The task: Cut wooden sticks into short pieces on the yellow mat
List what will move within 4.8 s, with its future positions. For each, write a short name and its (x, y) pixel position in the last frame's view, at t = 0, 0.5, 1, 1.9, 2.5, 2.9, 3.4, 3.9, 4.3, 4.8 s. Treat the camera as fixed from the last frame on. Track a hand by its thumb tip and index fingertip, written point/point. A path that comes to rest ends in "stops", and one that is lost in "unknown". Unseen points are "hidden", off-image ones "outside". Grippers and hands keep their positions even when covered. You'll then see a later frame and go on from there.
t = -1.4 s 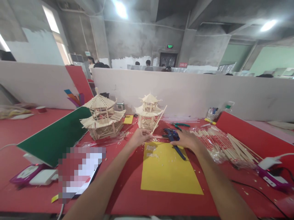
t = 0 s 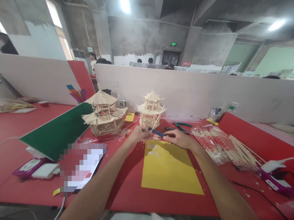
blue-handled cutting pliers: (160, 134) (160, 135) (160, 134) (165, 130) (159, 135) (156, 135) (156, 135) (167, 132) (176, 138) (174, 144)
long thin wooden stick: (158, 119) (157, 118) (158, 119) (162, 115) (159, 117) (154, 118) (154, 118) (156, 120) (156, 134) (155, 140)
left hand: (155, 135)/(151, 135) (155, 135)/(151, 136) (155, 135)/(151, 136) (150, 144)/(145, 146) (152, 135)/(157, 129) (150, 136)/(155, 130) (148, 135)/(154, 131) (149, 136)/(152, 135) (146, 142)/(150, 144) (144, 141)/(154, 142)
right hand: (163, 138)/(162, 139) (163, 138)/(162, 141) (162, 139)/(162, 141) (167, 134)/(166, 136) (162, 140)/(163, 140) (158, 139)/(165, 143) (157, 139)/(165, 142) (169, 136)/(173, 132) (174, 141)/(177, 133) (157, 138)/(153, 134)

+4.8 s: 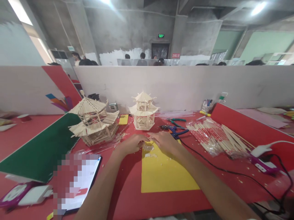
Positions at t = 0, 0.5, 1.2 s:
long thin wooden stick: (151, 141) (160, 126) (151, 135)
left hand: (141, 144)/(150, 143) (145, 152)/(151, 145) (146, 150)/(150, 148)
right hand: (154, 139)/(149, 134) (163, 133)/(155, 129) (153, 152)/(149, 140)

